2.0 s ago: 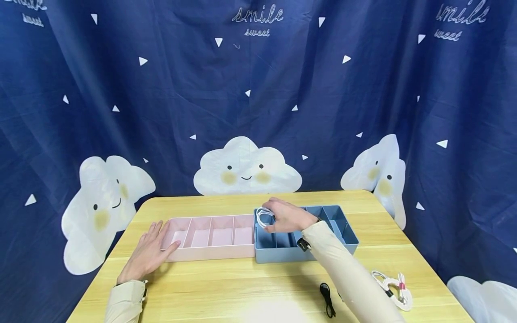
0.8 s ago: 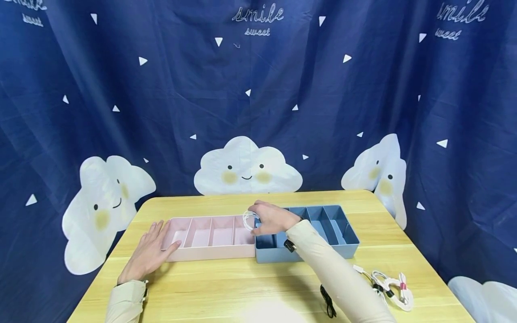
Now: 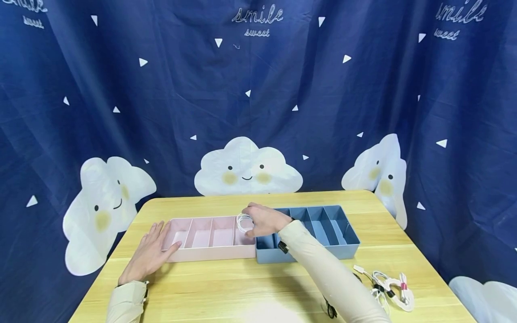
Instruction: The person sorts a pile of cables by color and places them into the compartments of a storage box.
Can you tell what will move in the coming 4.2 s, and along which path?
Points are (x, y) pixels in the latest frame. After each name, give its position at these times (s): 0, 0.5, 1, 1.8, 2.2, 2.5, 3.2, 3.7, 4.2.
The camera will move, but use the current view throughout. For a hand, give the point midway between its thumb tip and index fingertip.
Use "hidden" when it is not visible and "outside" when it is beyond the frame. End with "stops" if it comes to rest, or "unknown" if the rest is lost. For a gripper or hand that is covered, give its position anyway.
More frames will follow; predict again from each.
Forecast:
coiled white cable: (246, 223) (243, 224) (240, 227) (237, 229) stops
right hand: (242, 226) (239, 228) (237, 231) (234, 234) stops

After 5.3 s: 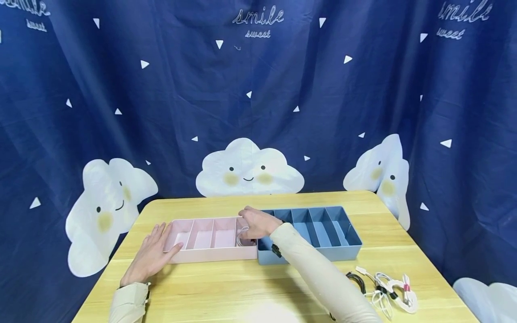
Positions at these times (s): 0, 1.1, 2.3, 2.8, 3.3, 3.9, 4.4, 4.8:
right hand: (238, 226) (249, 223) (286, 217) (299, 220) (312, 226) (327, 237) (338, 251) (341, 259)

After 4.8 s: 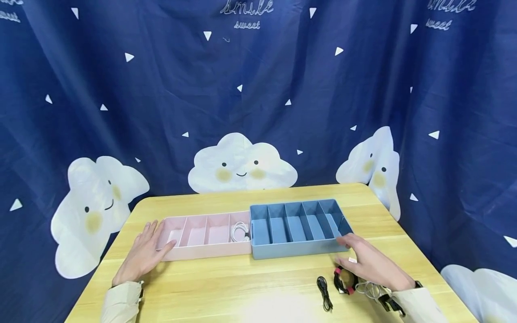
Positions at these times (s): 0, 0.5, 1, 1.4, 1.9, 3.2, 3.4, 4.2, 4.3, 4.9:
coiled black cable with red ties: (345, 280) (345, 280) (346, 277) (345, 277) (346, 278) (344, 276) (344, 275) (345, 272) stops
right hand: (334, 251) (338, 264) (338, 275) (338, 278) (340, 283) (338, 281) (338, 280) (338, 276) stops

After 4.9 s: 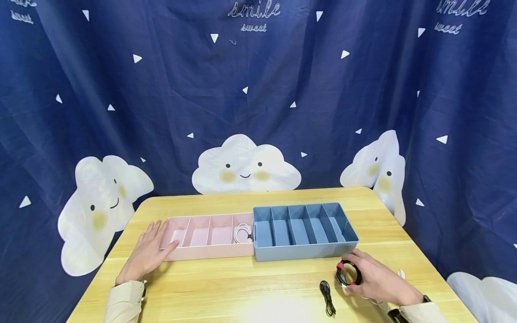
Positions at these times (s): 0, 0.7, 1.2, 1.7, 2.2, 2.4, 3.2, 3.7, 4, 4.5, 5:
coiled black cable with red ties: (349, 274) (347, 269) (346, 268) (344, 265) (343, 265) (343, 264) (339, 257) (336, 254) (334, 251) (332, 246) (328, 239)
right hand: (341, 279) (339, 274) (338, 273) (336, 269) (336, 268) (336, 268) (333, 261) (330, 256) (328, 253) (325, 248) (323, 242)

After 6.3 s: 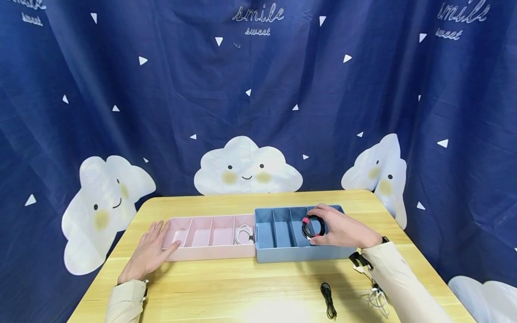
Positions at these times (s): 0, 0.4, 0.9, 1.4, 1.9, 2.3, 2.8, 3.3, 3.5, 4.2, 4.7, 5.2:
coiled black cable with red ties: (313, 227) (309, 224) (303, 221) (299, 221) (294, 220) (289, 219) (283, 219) (278, 221) (276, 221) (271, 224) stops
right hand: (308, 231) (301, 228) (296, 224) (291, 223) (287, 222) (283, 223) (277, 222) (271, 224) (269, 225) (264, 226) stops

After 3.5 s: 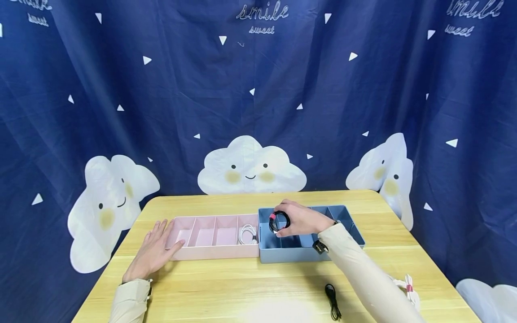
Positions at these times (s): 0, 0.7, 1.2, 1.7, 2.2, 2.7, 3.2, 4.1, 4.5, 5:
coiled black cable with red ties: (279, 222) (275, 224) (273, 224) (273, 225) (272, 225) (272, 225) (271, 227) (267, 236) stops

